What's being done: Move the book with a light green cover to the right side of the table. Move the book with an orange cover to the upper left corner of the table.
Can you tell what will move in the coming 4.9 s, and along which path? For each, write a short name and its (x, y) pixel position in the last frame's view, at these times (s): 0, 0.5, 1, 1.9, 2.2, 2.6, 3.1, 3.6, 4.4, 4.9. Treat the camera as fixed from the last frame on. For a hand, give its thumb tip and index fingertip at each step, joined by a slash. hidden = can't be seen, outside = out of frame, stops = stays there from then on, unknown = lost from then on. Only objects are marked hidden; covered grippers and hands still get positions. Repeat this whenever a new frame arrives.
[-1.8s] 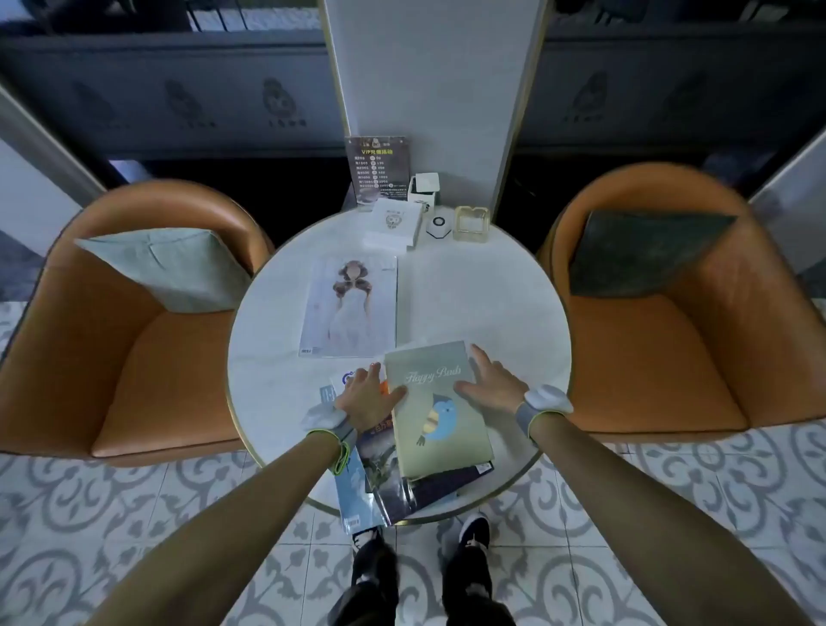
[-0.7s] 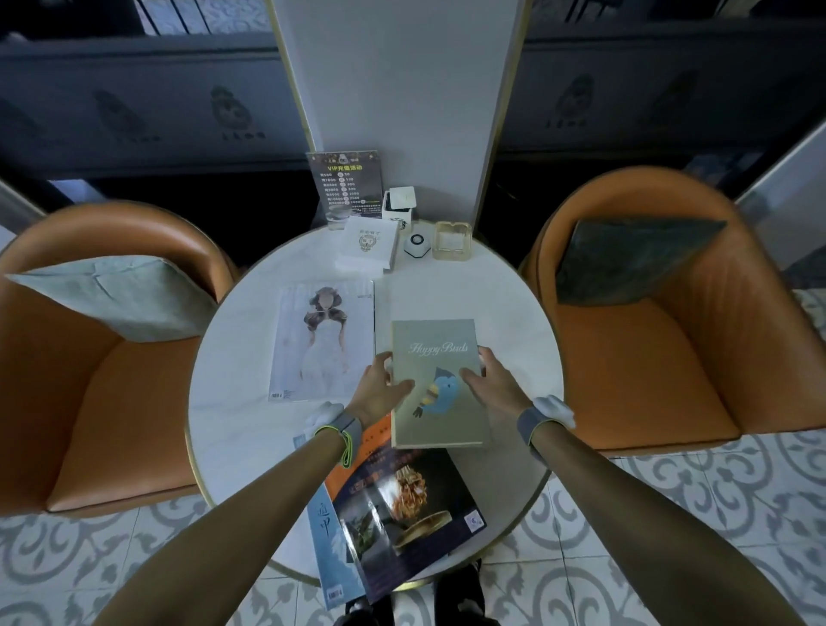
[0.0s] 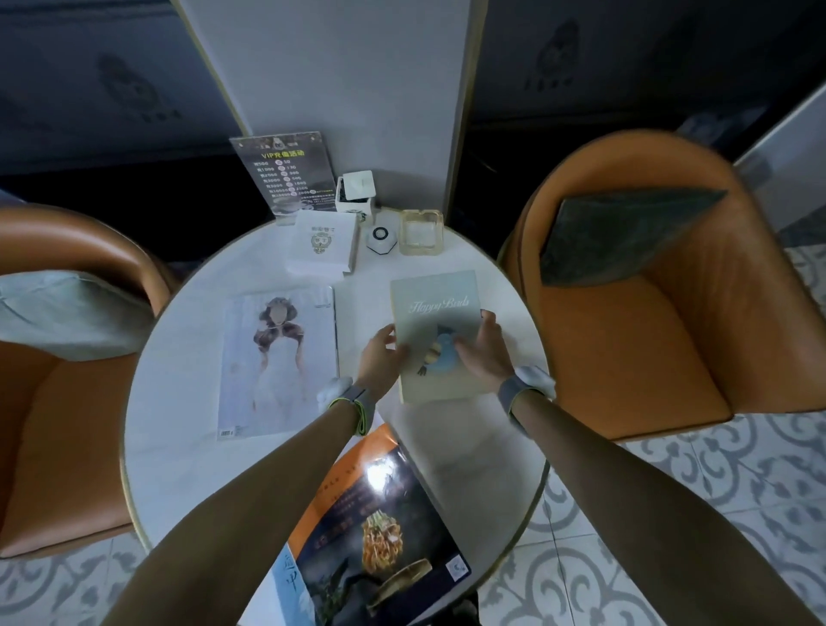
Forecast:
orange and navy food magazine: (370, 523) (370, 523) (370, 523) (370, 523) (374, 503) (372, 498) (329, 448) (290, 384) (285, 362) (275, 365)
left hand: (411, 348)/(403, 331) (418, 350)/(424, 338) (388, 338)/(378, 321) (277, 478)/(256, 455) (290, 525)/(271, 519) (290, 532)/(281, 526) (244, 467)/(239, 468) (204, 403)/(212, 384) (213, 375)/(216, 353) (214, 381)/(213, 359)
right hand: (454, 338)/(477, 317) (461, 340)/(484, 316) (455, 337)/(479, 304) (392, 454)/(402, 454) (400, 482)/(418, 491) (402, 476)/(414, 484) (365, 424)/(373, 427) (324, 360)/(334, 362) (324, 346)/(327, 347) (322, 358)/(314, 350)

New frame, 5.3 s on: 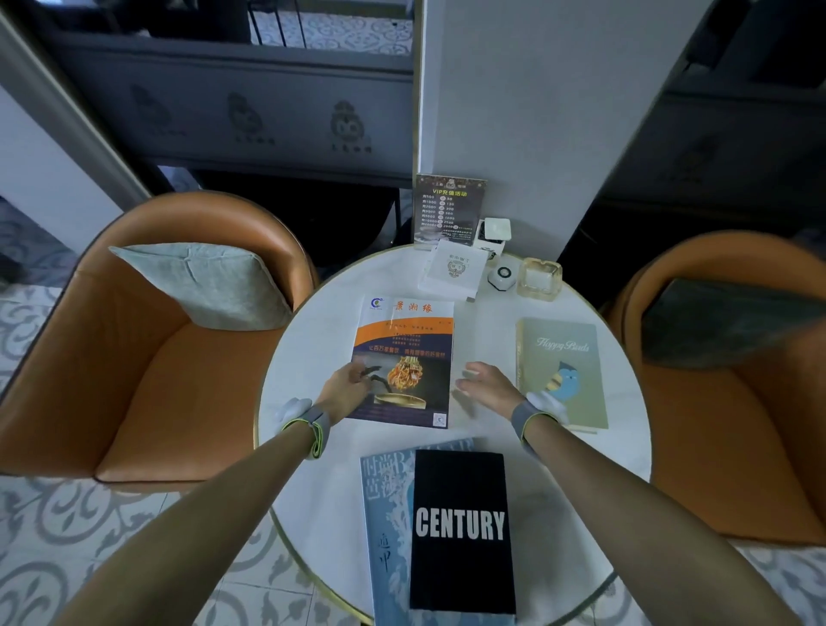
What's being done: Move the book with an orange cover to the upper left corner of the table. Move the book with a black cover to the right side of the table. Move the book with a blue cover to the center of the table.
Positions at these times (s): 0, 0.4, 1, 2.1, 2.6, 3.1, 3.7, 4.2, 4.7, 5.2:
black CENTURY book: (461, 528) (461, 528) (455, 519) (499, 417) (559, 372) (567, 357) (562, 364) (570, 364) stops
left hand: (373, 381)/(367, 369) (392, 445)/(384, 430) (421, 513)/(409, 489) (453, 409)/(466, 388) (520, 362)/(517, 340) (542, 361)/(535, 331) (539, 363)/(531, 335) (534, 358)/(509, 334) (465, 371)/(442, 349) (386, 438)/(383, 424)
right hand: (457, 381)/(467, 366) (480, 436)/(496, 415) (495, 508)/(498, 486) (538, 420)/(548, 409) (605, 367)/(602, 360) (612, 359)/(608, 348) (606, 365)/(603, 352) (616, 352)/(623, 332) (557, 354)/(555, 336) (496, 442)/(506, 431)

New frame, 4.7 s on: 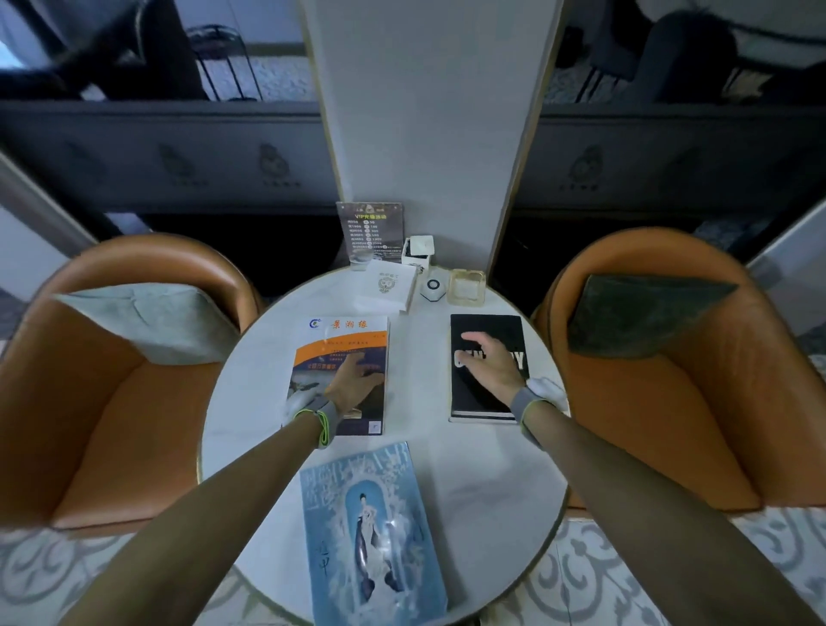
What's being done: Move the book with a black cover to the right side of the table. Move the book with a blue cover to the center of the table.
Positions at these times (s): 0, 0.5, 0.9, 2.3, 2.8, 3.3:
light blue fashion magazine: (372, 538) (372, 538) (372, 539) (358, 502) (345, 411) (340, 372)
left hand: (381, 380)/(363, 362) (308, 451)/(308, 439) (297, 510)/(284, 492) (291, 522)/(294, 518) (279, 416)/(277, 403) (277, 370)/(282, 358)
right hand: (459, 356)/(460, 339) (413, 443)/(427, 432) (416, 510)/(420, 510) (411, 487)/(413, 479) (390, 399)/(395, 392) (378, 353)/(379, 349)

